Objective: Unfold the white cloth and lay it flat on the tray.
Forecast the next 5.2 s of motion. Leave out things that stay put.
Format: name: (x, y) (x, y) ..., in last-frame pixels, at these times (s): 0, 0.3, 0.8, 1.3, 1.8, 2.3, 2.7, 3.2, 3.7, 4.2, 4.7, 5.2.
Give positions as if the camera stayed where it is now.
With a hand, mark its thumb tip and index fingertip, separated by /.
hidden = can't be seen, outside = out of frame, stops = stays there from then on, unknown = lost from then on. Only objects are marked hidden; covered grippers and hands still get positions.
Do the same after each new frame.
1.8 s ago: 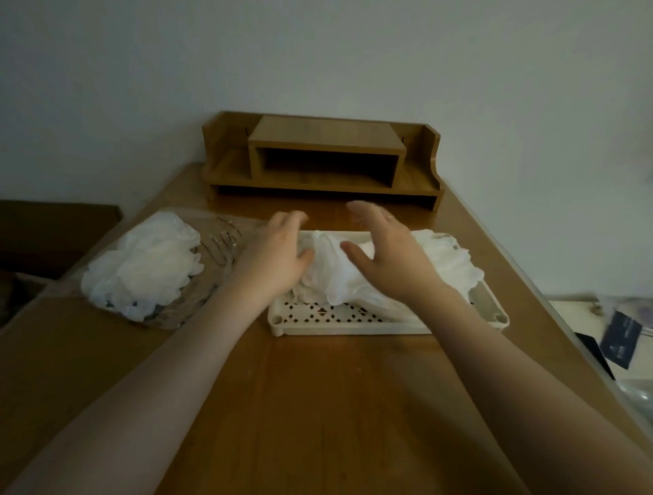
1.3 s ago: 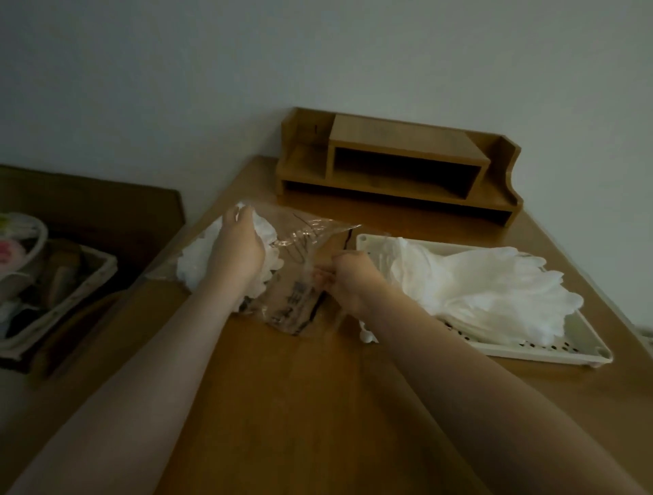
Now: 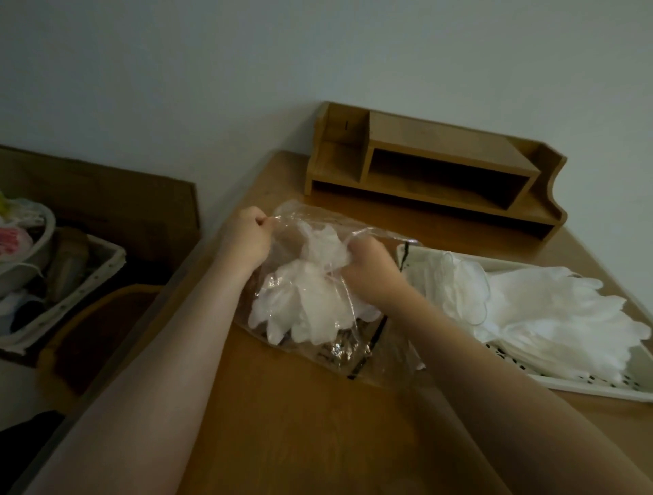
clear plastic bag: (301, 291) (297, 283) (278, 267) stops
bunch of white gloves: (308, 291) (346, 293) (379, 314) (387, 301) (387, 301) (410, 307) stops
white disposable glove: hidden hidden hidden (447, 274) (438, 293) (505, 266) (521, 297) (574, 271) (625, 287) (576, 319) (529, 307) (552, 312)
left hand: (271, 213)/(271, 225) (281, 206)/(275, 203) (420, 291)/(429, 292) (410, 287)/(375, 280) (408, 273)/(370, 284) (418, 284)/(386, 296) (502, 240)/(509, 188) (511, 190)/(534, 214) (582, 167)/(561, 221) (501, 259)/(489, 268) (449, 266)/(431, 255) (429, 237)/(429, 241)
right hand: (327, 263)/(320, 254) (378, 278)/(376, 244) (412, 295)/(406, 282) (476, 235)/(473, 240) (437, 298)/(440, 295) (538, 217)/(507, 223) (563, 200)/(473, 244) (535, 242)/(500, 242) (620, 215)/(588, 245) (578, 289)/(581, 297) (504, 304)/(507, 272) (471, 272)/(457, 263)

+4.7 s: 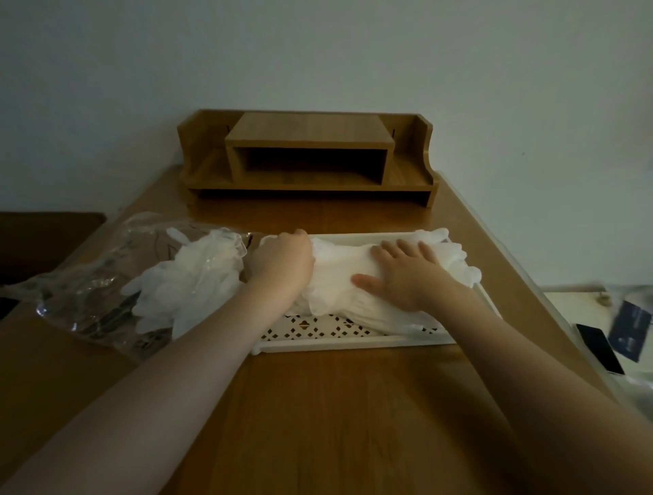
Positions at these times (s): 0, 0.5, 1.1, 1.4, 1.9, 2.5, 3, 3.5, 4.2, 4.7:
bunch of white gloves: (191, 281) (191, 281) (198, 297) (192, 288) (195, 262) (180, 274) stops
white disposable glove: hidden hidden hidden (205, 294) (189, 259) (187, 254) (299, 239) (389, 280) (368, 272) (376, 276)
left hand: (305, 249)/(292, 241) (247, 225)/(252, 228) (249, 292)/(254, 269) (233, 268)/(236, 262) (211, 274)/(221, 261) (238, 179)/(243, 199) (252, 177)/(263, 182) (314, 233)/(319, 231) (291, 238)/(302, 250) (259, 231)/(261, 240)
right hand: (353, 275)/(371, 243) (276, 250)/(271, 245) (239, 267)/(244, 271) (236, 282)/(256, 256) (229, 219)/(215, 204) (244, 157)/(247, 173) (339, 202)/(338, 226) (394, 243)/(403, 247) (359, 276)/(374, 241) (241, 352)/(239, 319)

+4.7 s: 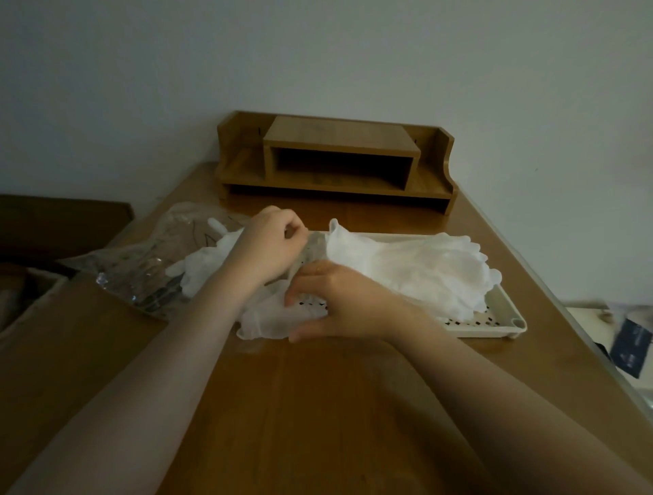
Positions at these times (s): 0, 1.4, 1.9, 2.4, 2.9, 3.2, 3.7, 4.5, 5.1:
bunch of white gloves: (209, 263) (209, 263) (209, 263) (209, 263) (209, 263) (209, 263) (209, 263) (252, 266) (256, 268)
white disposable glove: (273, 311) (289, 216) (366, 249) (427, 266) (417, 264) stops
left hand: (304, 223)/(304, 232) (267, 174)/(290, 171) (283, 180)/(322, 222) (379, 220)/(373, 223) (350, 215)/(351, 218) (391, 223)/(404, 213) (364, 257)/(350, 233) (263, 212)/(275, 211) (279, 244)/(273, 243)
right hand: (287, 330)/(283, 302) (306, 226)/(298, 236) (384, 203)/(375, 220) (428, 236)/(415, 247) (420, 240)/(426, 243) (397, 233)/(393, 217) (390, 269)/(403, 239) (279, 244)/(272, 233) (271, 244)/(280, 233)

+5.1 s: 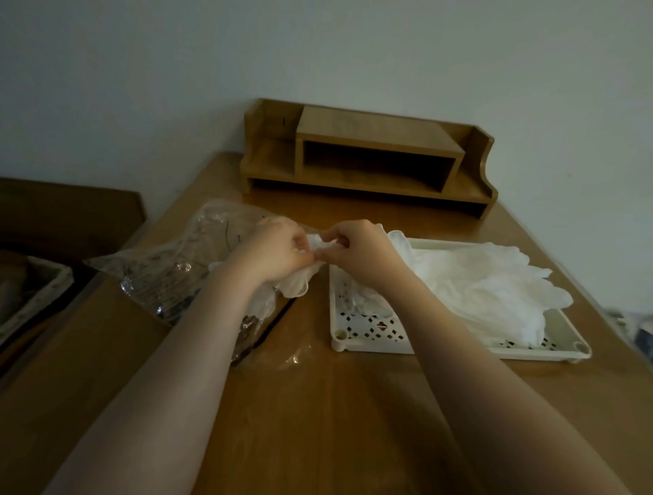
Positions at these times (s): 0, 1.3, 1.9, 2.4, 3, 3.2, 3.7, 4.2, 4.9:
white disposable glove: hidden (395, 272) (427, 283) (440, 294) (549, 273) (569, 302) (582, 296) (482, 279) (475, 289)
left hand: (319, 250)/(310, 248) (421, 229)/(415, 241) (408, 222)/(429, 194) (398, 209)/(416, 200) (407, 185)/(425, 182) (519, 236)/(480, 263) (514, 250)/(472, 276) (408, 240)/(399, 221) (427, 299)/(387, 249)
right hand: (312, 250)/(319, 237) (403, 190)/(403, 203) (429, 217)/(383, 245) (418, 238)/(413, 248) (485, 221)/(468, 228) (499, 229)/(490, 242) (561, 267)/(540, 269) (480, 242)/(480, 233) (447, 315)/(458, 251)

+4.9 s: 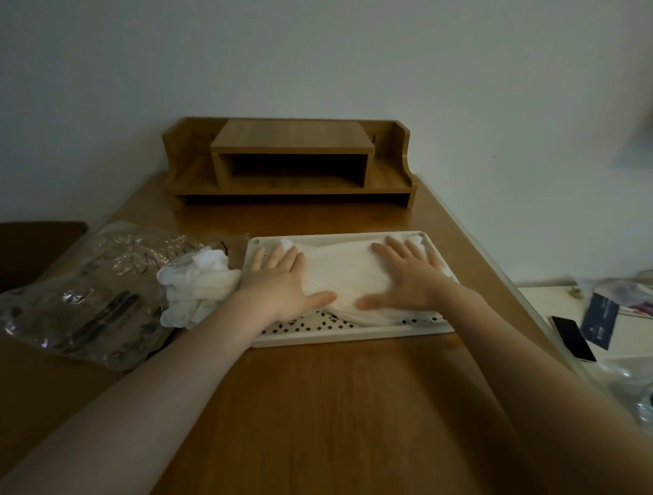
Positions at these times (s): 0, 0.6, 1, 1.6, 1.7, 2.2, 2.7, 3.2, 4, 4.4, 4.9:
bunch of white gloves: (197, 288) (197, 288) (192, 298) (189, 285) (190, 273) (175, 310) (188, 304) stops
white disposable glove: hidden hidden hidden hidden hidden (165, 234) (204, 236) (247, 252) (355, 273) (390, 263) (366, 269)
left hand: (334, 290)/(303, 247) (216, 206)/(234, 203) (223, 222)/(240, 218) (226, 240)/(226, 248) (208, 220)/(214, 231) (159, 180)/(173, 188) (208, 200)/(224, 204) (261, 256)/(276, 244) (293, 233)/(304, 231) (352, 231)/(335, 241) (300, 236)/(325, 236)
right hand: (355, 302)/(370, 241) (247, 256)/(240, 253) (222, 277)/(230, 271) (240, 243)/(236, 239) (239, 232)/(230, 231) (206, 281)/(222, 299) (256, 216)/(249, 222) (320, 174)/(307, 184) (367, 236)/(365, 257) (388, 227)/(401, 245) (404, 236)/(400, 240)

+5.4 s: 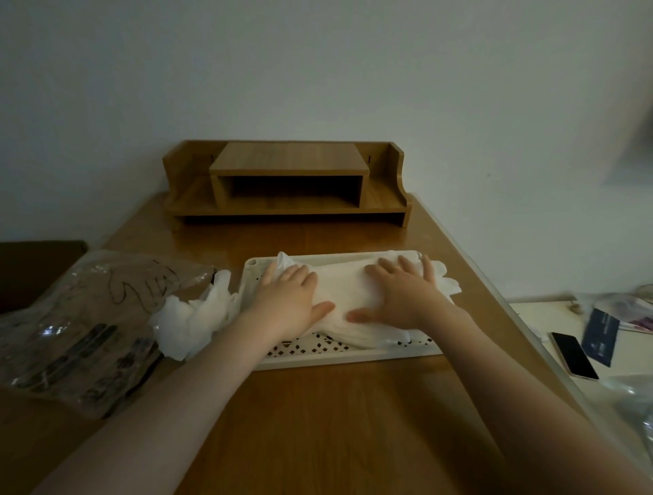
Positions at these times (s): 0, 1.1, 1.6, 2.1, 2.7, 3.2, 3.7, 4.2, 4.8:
bunch of white gloves: (194, 319) (156, 306) (144, 318) (151, 310) (147, 309) (122, 316) (135, 344) (124, 332) (151, 321)
white disposable glove: hidden hidden hidden hidden hidden hidden (166, 300) (210, 274) (233, 271)
left hand: (330, 300)/(317, 269) (197, 274)/(198, 267) (189, 275)/(207, 278) (176, 280)/(187, 283) (167, 264)/(174, 266) (149, 264)/(167, 259) (192, 294)/(179, 274) (142, 296)/(155, 283) (177, 296)/(184, 275)
right hand: (345, 311)/(363, 264) (203, 285)/(220, 265) (231, 263)/(222, 272) (246, 248)/(240, 255) (198, 287)/(203, 275) (168, 292)/(164, 288) (167, 271)/(155, 292) (241, 256)/(229, 257) (262, 215)/(239, 226)

